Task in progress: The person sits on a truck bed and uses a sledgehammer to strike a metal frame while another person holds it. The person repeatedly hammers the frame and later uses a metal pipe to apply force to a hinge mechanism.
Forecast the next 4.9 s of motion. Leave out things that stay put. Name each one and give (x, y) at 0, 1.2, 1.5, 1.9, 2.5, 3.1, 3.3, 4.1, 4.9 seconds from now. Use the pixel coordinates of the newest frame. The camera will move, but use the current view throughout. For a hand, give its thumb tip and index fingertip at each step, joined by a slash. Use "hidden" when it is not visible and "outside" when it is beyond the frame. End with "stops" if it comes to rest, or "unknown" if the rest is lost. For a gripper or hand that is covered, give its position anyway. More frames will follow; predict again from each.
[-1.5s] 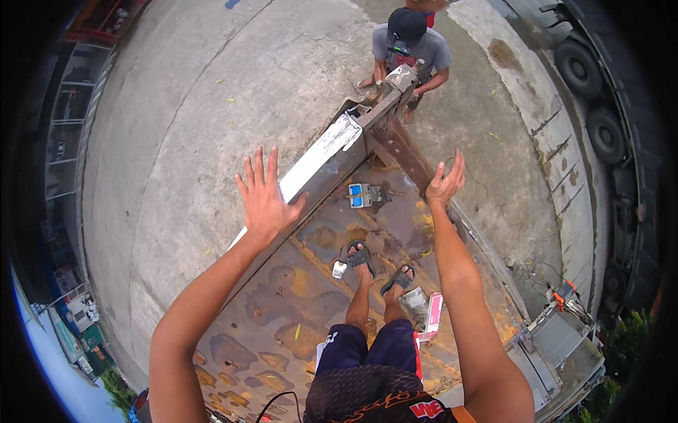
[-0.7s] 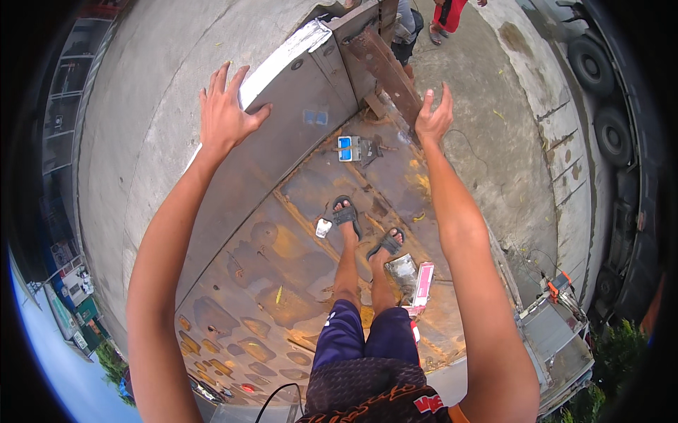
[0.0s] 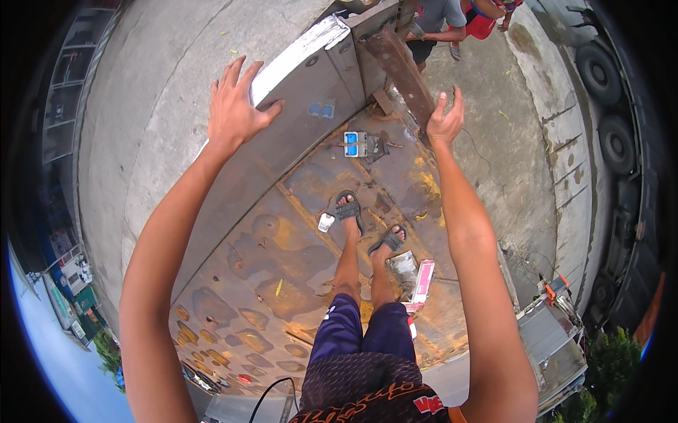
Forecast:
left hand: (274, 102)/(260, 63) (272, 105)/(251, 75) (269, 103)/(251, 83) (264, 97)/(242, 81) (257, 89)/(237, 76) (249, 85)/(225, 85) (235, 69)/(207, 71) (269, 39)/(265, 27) (264, 22)/outside
right hand: (442, 93)/(457, 87) (439, 96)/(452, 90) (449, 107)/(456, 120) (421, 198)/(430, 196) (577, 240)/(574, 262) (449, 137)/(454, 137) (445, 145)/(445, 139) (447, 140)/(450, 133) (452, 142)/(452, 137)

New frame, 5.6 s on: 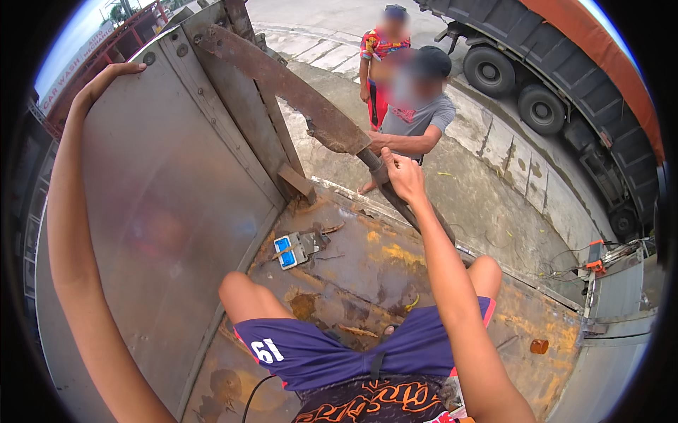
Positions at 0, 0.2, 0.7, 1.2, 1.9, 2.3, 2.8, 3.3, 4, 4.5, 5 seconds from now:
loose steel turnbuckle with hook end: outside outside outside outside outside outside outside outside outside outside (488, 405)
left hand: (137, 69)/(137, 75) (139, 67)/(136, 77) (143, 63)/(136, 73) (145, 64)/(137, 76) (147, 66)/(146, 71) (166, 49)/(156, 33) (413, 218)/(433, 182) (413, 190)/(417, 169) (420, 202)/(434, 171) (415, 310)/(426, 280) (314, 396)/(301, 379)
right hand: (382, 150)/(385, 159) (384, 149)/(388, 164) (387, 148)/(390, 163) (388, 148)/(389, 159) (388, 148)/(390, 159) (383, 150)/(388, 159) (503, 265)/(511, 253) outside outside outside outside/(483, 418)

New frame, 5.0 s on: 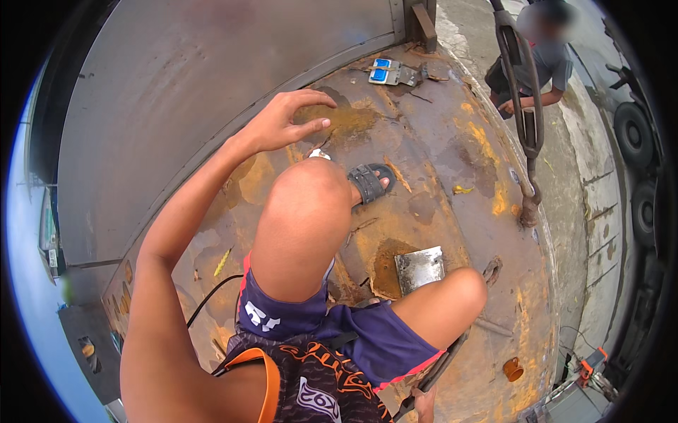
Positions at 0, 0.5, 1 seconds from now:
loose steel turnbuckle with hook end: (438, 369) (512, 288) (350, 137)
left hand: (325, 128)/(328, 110) (230, 272)/(230, 264) (280, 168)/(266, 136)
right hand: (413, 389)/(419, 380) (497, 301)/(502, 282) (370, 144)/(351, 110)

